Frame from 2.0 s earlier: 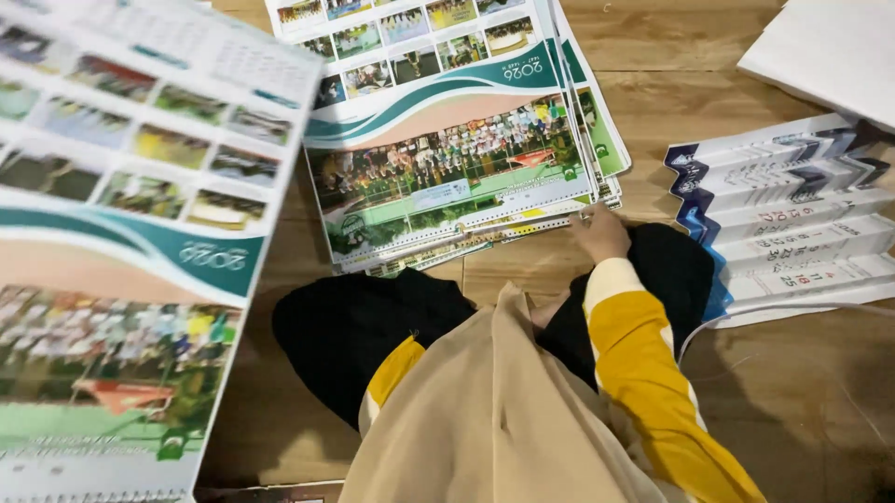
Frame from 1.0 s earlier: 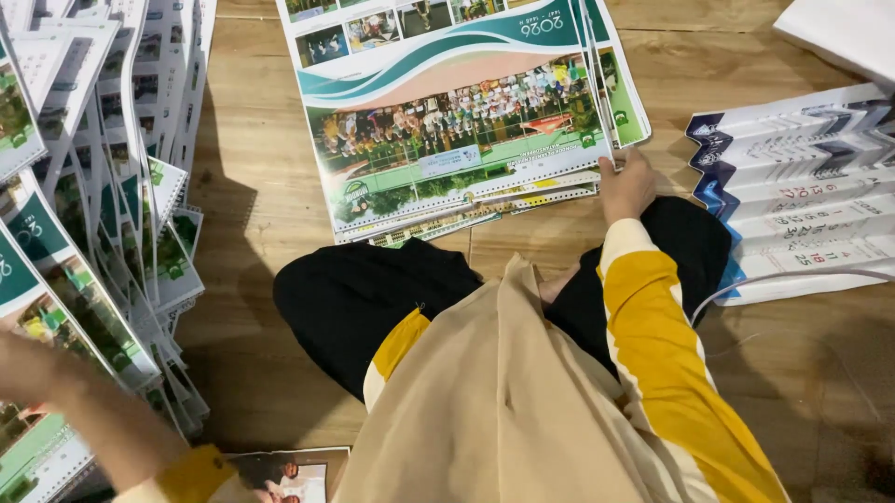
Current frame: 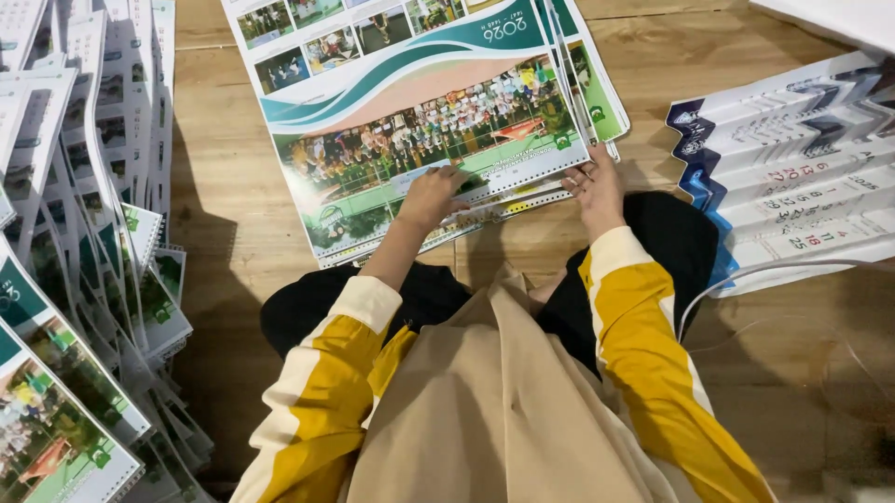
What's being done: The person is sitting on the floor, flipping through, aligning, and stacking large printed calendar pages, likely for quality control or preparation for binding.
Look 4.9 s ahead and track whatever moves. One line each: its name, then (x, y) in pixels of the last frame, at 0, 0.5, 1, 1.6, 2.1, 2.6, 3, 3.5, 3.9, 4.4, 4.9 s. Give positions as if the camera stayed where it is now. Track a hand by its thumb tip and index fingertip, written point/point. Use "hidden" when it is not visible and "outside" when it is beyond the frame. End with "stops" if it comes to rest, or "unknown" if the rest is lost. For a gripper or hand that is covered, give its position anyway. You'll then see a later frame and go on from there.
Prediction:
2026 photo calendar page set: (408, 91) (401, 84) (406, 87) (399, 82) (402, 90) (406, 83) (398, 81) (382, 71) (408, 77) (399, 87) (395, 95)
left hand: (468, 208)/(466, 178) (368, 173)/(361, 152) (412, 175)/(427, 148) (330, 159)/(317, 143) (464, 189)/(474, 177) (472, 199)/(476, 180) (311, 142)/(296, 128) (457, 171)/(461, 148) (445, 170)/(450, 166) (306, 144)/(283, 120) (475, 194)/(482, 186)
right hand: (594, 144)/(590, 154) (586, 153)/(591, 149) (584, 147)/(586, 157) (578, 165)/(575, 166) (583, 147)/(588, 147) (589, 143)/(590, 148) (581, 155)/(585, 149) (583, 147)/(576, 145) (591, 142)/(573, 152) (571, 166)/(588, 155) (583, 160)/(591, 154)

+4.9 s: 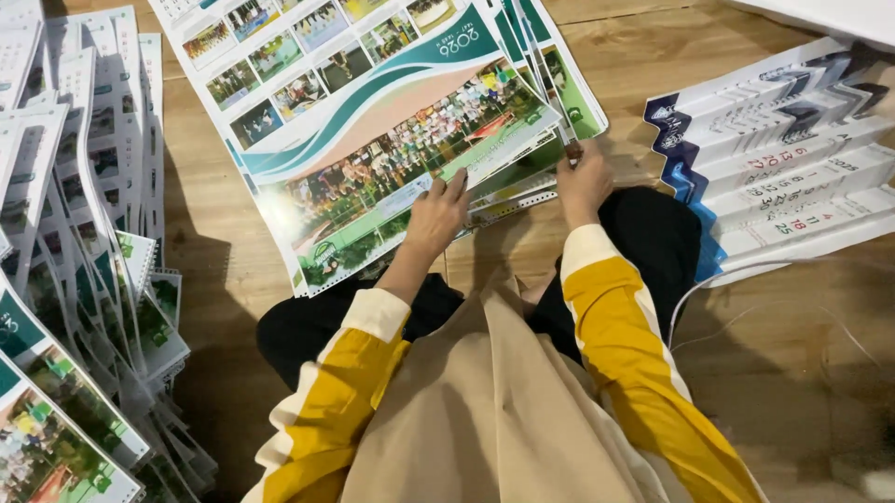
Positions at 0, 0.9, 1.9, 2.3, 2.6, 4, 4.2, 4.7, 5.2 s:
2026 photo calendar page set: (371, 105) (358, 130) (395, 166) (338, 72) (322, 74) (408, 145) (414, 127) (419, 113) (419, 123)
left hand: (460, 197)/(466, 189) (415, 240)/(452, 221) (285, 242)/(282, 242) (207, 180)/(181, 155) (116, 110)/(31, 81) (252, 155)/(250, 173) (289, 137)/(267, 131) (304, 134)/(277, 134) (319, 244)/(289, 249)
right hand: (565, 158)/(573, 152) (575, 144)/(547, 157) (521, 174)/(544, 157) (545, 59)/(549, 46) (550, 69)/(566, 16) (562, 127)/(549, 107) (545, 109)/(550, 92) (581, 167)/(588, 161) (581, 173)/(588, 160)

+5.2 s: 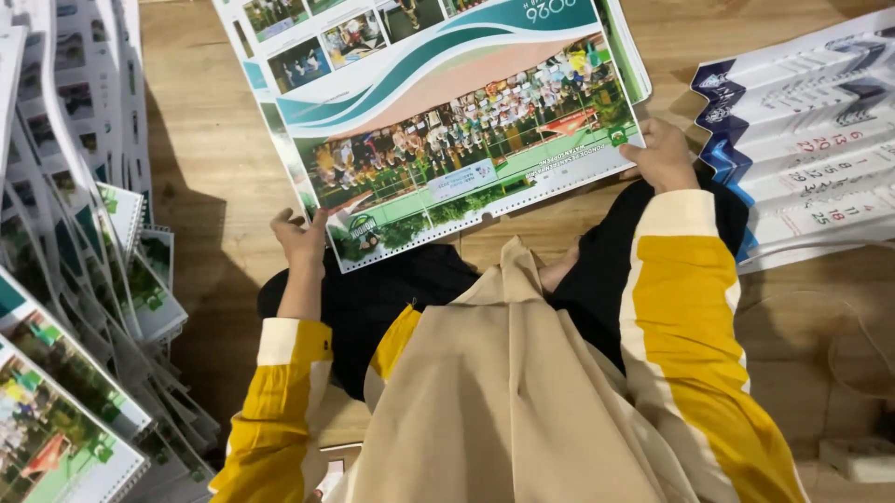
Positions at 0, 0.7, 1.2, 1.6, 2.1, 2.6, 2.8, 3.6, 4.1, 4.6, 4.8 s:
2026 photo calendar page set: (441, 77) (437, 140) (423, 122) (413, 81) (380, 4) outside (418, 34) (431, 51) (461, 59) stops
left hand: (322, 209)/(288, 213) (290, 256)/(277, 248) (300, 195)/(285, 189) (278, 148)/(243, 120) (209, 112)/(137, 111) (247, 94)/(190, 79) (304, 122)/(273, 110) (326, 136)/(286, 120) (495, 266)/(500, 252) stops
right hand: (619, 147)/(628, 132) (612, 145)/(623, 140) (577, 123)/(599, 131) (599, 71)/(592, 62) (600, 77)/(632, 35) (604, 41)/(633, 9) (582, 74)/(601, 43) (733, 91)/(747, 77) (856, 232)/(854, 213) (813, 188)/(850, 210) (820, 185)/(826, 193)

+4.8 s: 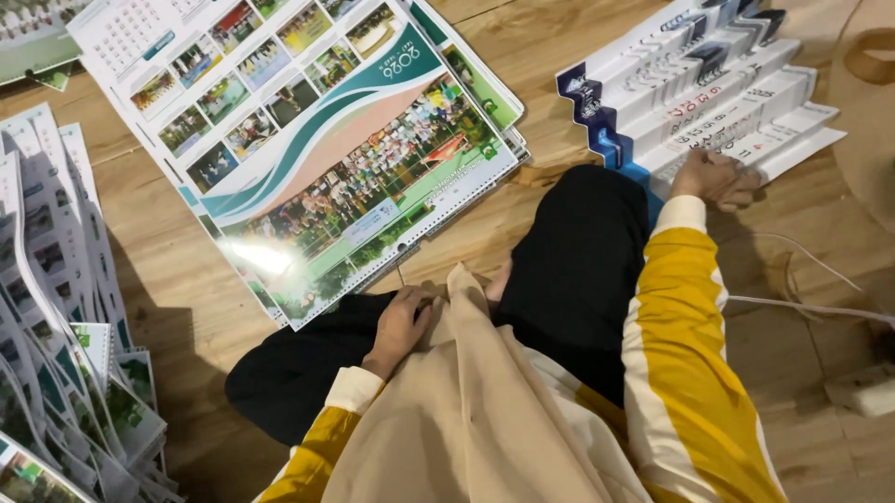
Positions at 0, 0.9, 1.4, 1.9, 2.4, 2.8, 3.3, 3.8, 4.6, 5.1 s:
2026 photo calendar page set: (301, 133) (301, 133) (301, 133) (301, 133) (312, 162) (305, 155) (314, 153) (312, 151) (322, 151) (352, 162)
white binding wire coil: hidden (424, 222) (430, 244) (462, 231) (463, 210) (465, 210) (467, 210) (463, 209) (463, 209) (479, 188)
left hand: (429, 307)/(435, 295) (438, 236)/(430, 221) (432, 244)/(429, 232) (451, 244)/(453, 246) (441, 233)/(448, 242) (436, 231)/(446, 242) (433, 237)/(437, 247) (431, 234)/(428, 248) (429, 236)/(432, 251) (370, 288)/(375, 291)
right hand: (701, 151)/(708, 157) (467, 209)/(454, 197) (496, 215)/(517, 198) (498, 204)/(505, 207) (495, 187)/(501, 193) (493, 185)/(499, 194) (503, 183)/(506, 191) (492, 188)/(503, 191) (497, 186)/(502, 194) (503, 163)/(510, 166)

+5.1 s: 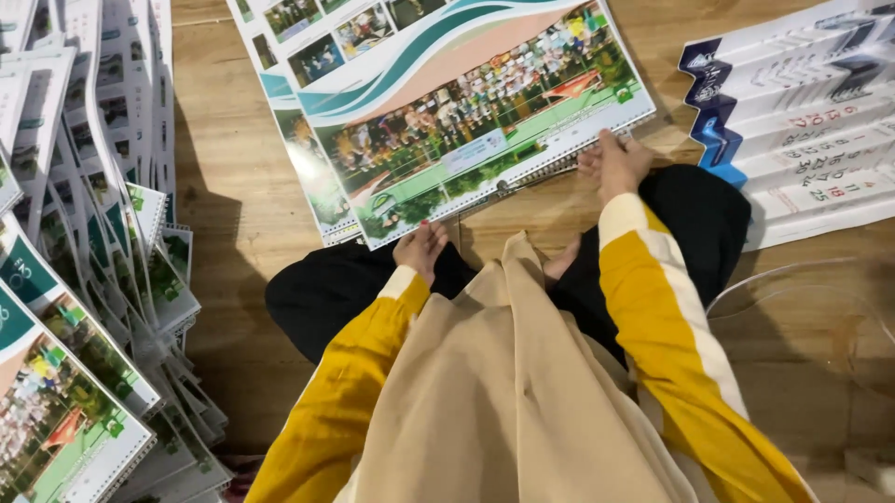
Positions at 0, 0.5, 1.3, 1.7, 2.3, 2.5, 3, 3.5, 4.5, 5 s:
2026 photo calendar page set: (459, 84) (430, 45) (419, 20) (400, 49) (399, 23) (399, 23) (399, 23) (477, 81) stops
white binding wire coil: hidden hidden hidden (693, 205) (453, 295) (448, 283) (477, 224) (466, 215) (458, 220) (455, 224)
left hand: (424, 224)/(425, 229) (412, 221)/(410, 219) (412, 232)/(421, 236) (413, 232)/(416, 241) (457, 263)/(465, 249) (460, 268)/(468, 260) (447, 249)/(442, 242) (425, 231)/(420, 229) (415, 229)/(415, 239) (424, 230)/(426, 240)
right hand: (602, 133)/(605, 138) (727, 128)/(721, 133) (764, 206)/(803, 180) (740, 188)/(738, 177) (465, 286)/(480, 281) (477, 265)/(481, 259) (518, 215)/(517, 203) (520, 193)/(530, 181) (497, 190)/(504, 199) (498, 196)/(506, 206)

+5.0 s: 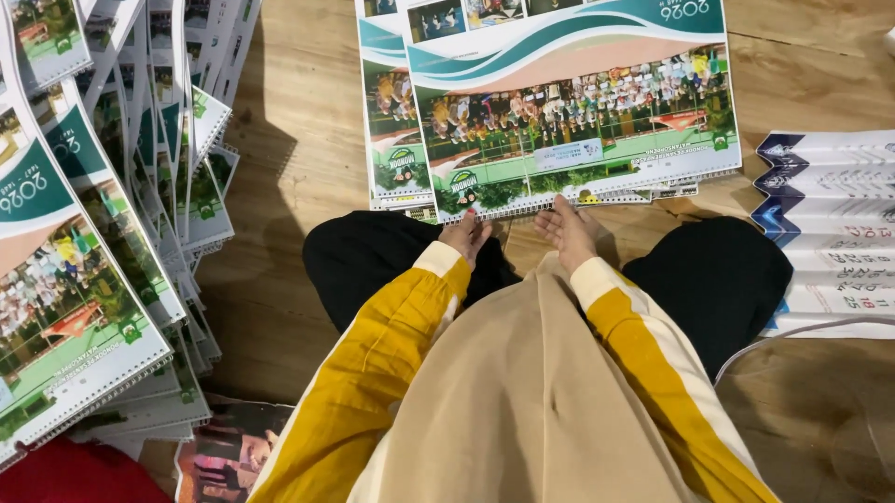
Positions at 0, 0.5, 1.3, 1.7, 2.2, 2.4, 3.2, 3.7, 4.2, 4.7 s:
2026 photo calendar page set: (571, 81) (574, 88) (570, 81) (565, 62) (563, 47) (555, 43) (523, 35) (526, 31) (526, 35) (510, 65)
white binding wire coil: (674, 180) (674, 180) (674, 180) (694, 184) (689, 195) (663, 215) (607, 225) (601, 231) (603, 233) (541, 275)
white binding wire coil: (506, 214) (509, 213) (507, 216) (500, 215) (501, 218) (470, 223) (423, 214) (419, 209) (424, 210) (369, 195)
left hand: (474, 211)/(468, 224) (466, 211)/(462, 222) (474, 215)/(465, 225) (454, 219)/(453, 220) (453, 214)/(448, 222) (479, 207)/(462, 218) (447, 203)/(439, 216) (425, 197)/(422, 211) (432, 196)/(431, 208) (446, 212)/(427, 217)
right hand: (559, 196)/(563, 208) (562, 195)/(568, 206) (565, 193)/(566, 204) (582, 193)/(578, 196) (576, 196)/(577, 205) (545, 205)/(544, 221) (655, 190)/(665, 190) (651, 201)/(658, 197) (648, 197)/(662, 196) (590, 238)/(613, 237)

